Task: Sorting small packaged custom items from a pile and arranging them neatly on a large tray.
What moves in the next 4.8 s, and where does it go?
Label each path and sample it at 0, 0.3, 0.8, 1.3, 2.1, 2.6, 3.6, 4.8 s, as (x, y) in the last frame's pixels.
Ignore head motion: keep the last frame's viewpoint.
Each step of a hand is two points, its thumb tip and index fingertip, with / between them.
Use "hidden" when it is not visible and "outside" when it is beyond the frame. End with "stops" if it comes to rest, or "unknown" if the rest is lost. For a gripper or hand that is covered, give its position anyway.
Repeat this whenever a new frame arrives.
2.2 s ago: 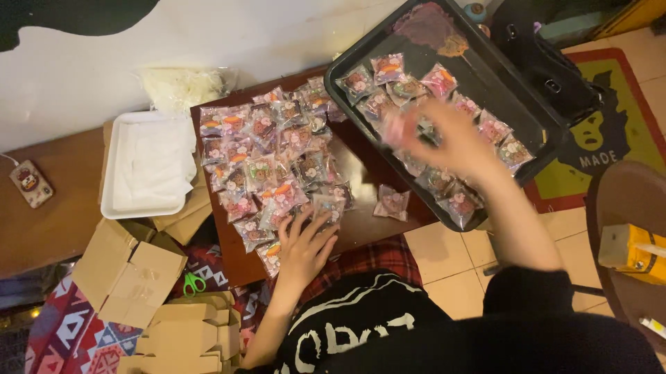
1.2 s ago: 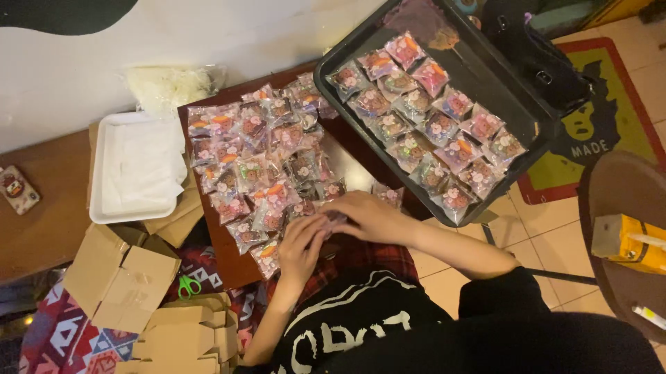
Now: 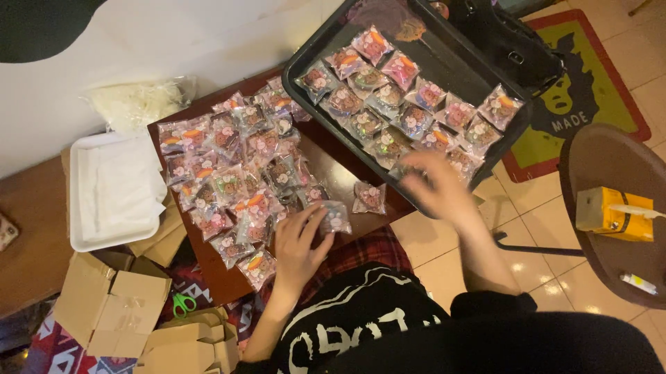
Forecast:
gray-blue flower-print packet: (333, 217) (354, 196) (468, 83) (463, 89) stops
dusky pink flower-print packet: (369, 197) (369, 197) (369, 197) (360, 197) (460, 69) (437, 71) stops
dark red flower-print packet: (314, 194) (314, 194) (314, 194) (314, 194) (314, 194) (314, 194) (414, 43) hidden
clear packet with carrot print: (257, 267) (257, 267) (263, 260) (261, 257) (263, 255) (261, 258) (252, 257) (396, 21)
left hand: (333, 235)/(324, 212) (350, 231)/(335, 207) (266, 256)/(250, 244) (262, 252)/(248, 239) (260, 252)/(252, 241) (274, 256)/(255, 241) (266, 253)/(253, 248) (250, 237)/(225, 230)
right hand: (406, 181)/(404, 161) (366, 199)/(358, 179) (475, 83)/(498, 67) (361, 220)/(353, 192) (448, 78)/(455, 57) (365, 187)/(356, 161) (422, 72)/(429, 54) (401, 15)/(413, 4)

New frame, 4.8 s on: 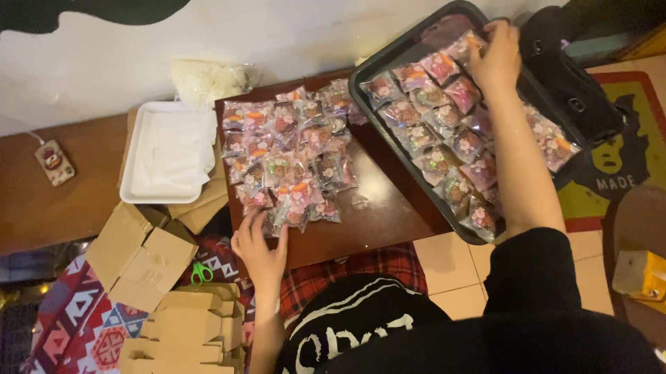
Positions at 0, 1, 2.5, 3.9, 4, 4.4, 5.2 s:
brown flower-print packet: (265, 221) (417, 54) (446, 29) stops
mauve flower-print packet: (292, 215) (292, 219) (408, 100) hidden hidden hidden hidden
pink packet with carrot print: (297, 193) (297, 193) (297, 190) (393, 165) (444, 111) (500, 80) (487, 86)
dark flower-print packet: hidden hidden hidden (262, 224) (262, 224) (266, 222) (284, 204)
left hand: (285, 226)/(264, 214) (297, 233)/(280, 225) (312, 212)/(302, 201) (337, 217)/(336, 205) (323, 212)/(319, 200) (280, 230)/(253, 209) (300, 218)/(275, 191)
right hand: (471, 42)/(486, 33) (417, 59)/(414, 38) (426, 98)/(428, 84) (398, 174)/(390, 160) (449, 126)/(453, 108) (507, 92)/(516, 82) (425, 153)/(427, 132)

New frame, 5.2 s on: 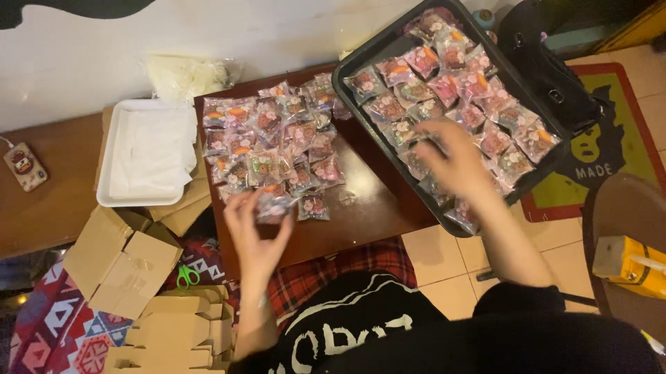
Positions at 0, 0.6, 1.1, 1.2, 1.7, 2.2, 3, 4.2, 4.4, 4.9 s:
dark flower-print packet: (273, 206) (508, 112) (500, 107) stops
bright pink flower-print packet: (327, 170) (327, 170) (327, 170) (327, 170) (328, 177) (445, 148) (516, 129) stops
gray flower-print packet: hidden hidden (244, 185) (244, 185) (244, 185) (237, 203) (278, 172) (426, 60) stops
left hand: (289, 219)/(264, 192) (290, 207)/(270, 187) (261, 205)/(242, 196) (263, 204)/(247, 202) (258, 208)/(238, 202) (246, 214)/(218, 194) (271, 187)/(258, 160) (349, 119)/(343, 90) (311, 159)/(305, 131) (306, 149)/(311, 126)
right hand: (415, 152)/(417, 130) (503, 111)/(516, 106) (436, 154)/(448, 132) (375, 208)/(377, 185) (334, 190)/(330, 167) (433, 155)/(444, 143) (474, 155)/(506, 124) (522, 185)/(544, 175) (505, 189)/(545, 177) (511, 196)/(544, 178)

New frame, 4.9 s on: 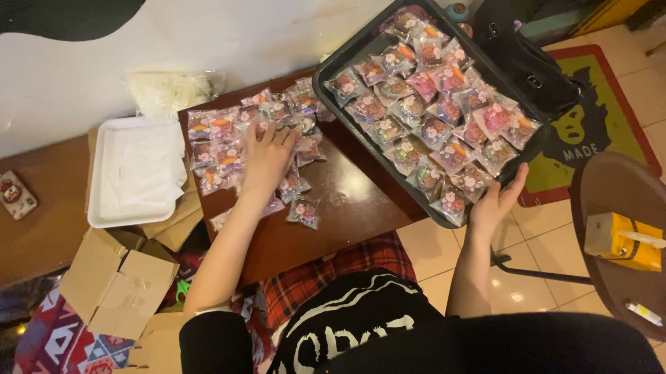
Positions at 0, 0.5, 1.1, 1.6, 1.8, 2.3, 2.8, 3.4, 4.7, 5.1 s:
pale pink flower-print packet: (277, 137) (408, 98) (425, 103) stops
purple-red flower-print packet: hidden hidden hidden (272, 127) (324, 104) (453, 119) (457, 132) stops
pink-brown flower-print packet: (309, 150) (309, 150) (309, 150) (309, 150) (309, 150) (309, 150) (309, 150) (330, 129) (374, 94) (374, 94)
gray-brown flower-print packet: hidden hidden hidden hidden hidden hidden hidden hidden (339, 155) (430, 138)
left hand: (292, 153)/(294, 131) (391, 124)/(395, 95) (309, 140)/(295, 105) (274, 135)/(268, 119) (314, 109)/(311, 95) (447, 127)/(444, 111) (301, 162)/(290, 138) (322, 149)/(317, 131) (338, 172)/(334, 142) (438, 165)/(429, 131)
right hand: (495, 184)/(524, 164) (483, 173)/(486, 164) (476, 174)/(479, 165) (479, 172)/(486, 162) (480, 172)/(488, 161) (479, 176)/(486, 166) stops

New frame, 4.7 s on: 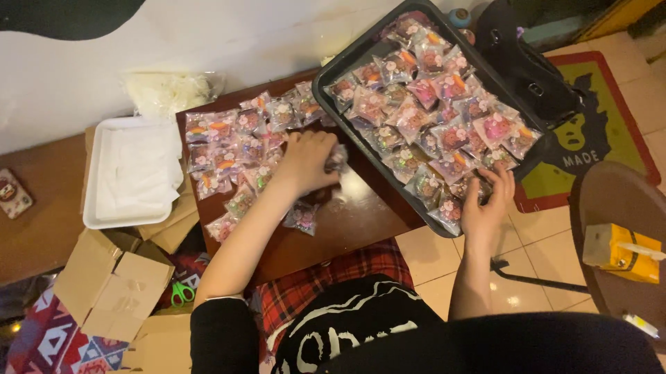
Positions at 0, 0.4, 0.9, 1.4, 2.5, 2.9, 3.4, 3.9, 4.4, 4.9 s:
gray-brown flower-print packet: (335, 159) (429, 141) (422, 149) stops
green-brown flower-print packet: hidden hidden hidden (258, 156) (435, 115) stops
reddish brown flower-print packet: hidden (250, 122) (250, 122) (250, 122) (246, 125) (245, 125) (394, 138) (454, 189) stops
purple packet with carrot print: hidden hidden hidden hidden hidden hidden hidden (251, 149) (258, 148) (486, 151)
left hand: (335, 175)/(331, 146) (435, 169)/(426, 135) (404, 145)/(392, 107) (292, 173)/(276, 138) (330, 97)/(321, 79) (267, 143)/(260, 120) (396, 154)/(410, 132) (378, 169)/(379, 140) (268, 164)/(263, 131) (476, 168)/(496, 142)

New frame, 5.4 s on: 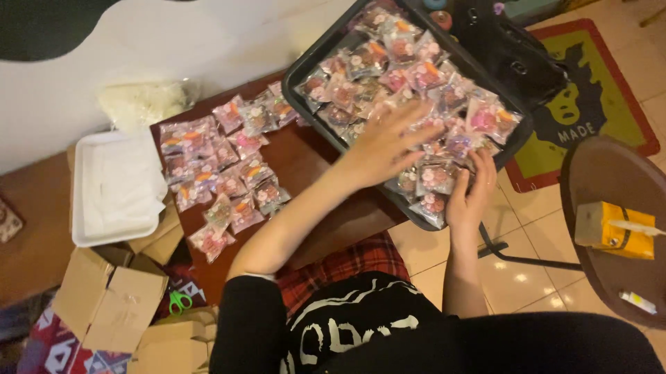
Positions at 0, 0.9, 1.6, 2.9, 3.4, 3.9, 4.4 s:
dark green flower-print packet: (257, 115) (249, 114) (371, 51) hidden hidden (357, 65) (357, 65)
clear packet with carrot print: (280, 107) (280, 107) (280, 107) (356, 69) (396, 75) stops
left hand: (421, 155)/(437, 128) (257, 129)/(243, 102) (384, 63)/(373, 39) (365, 87)/(349, 49) (377, 90)/(375, 71) (316, 147)/(298, 94) (314, 137)/(313, 119)

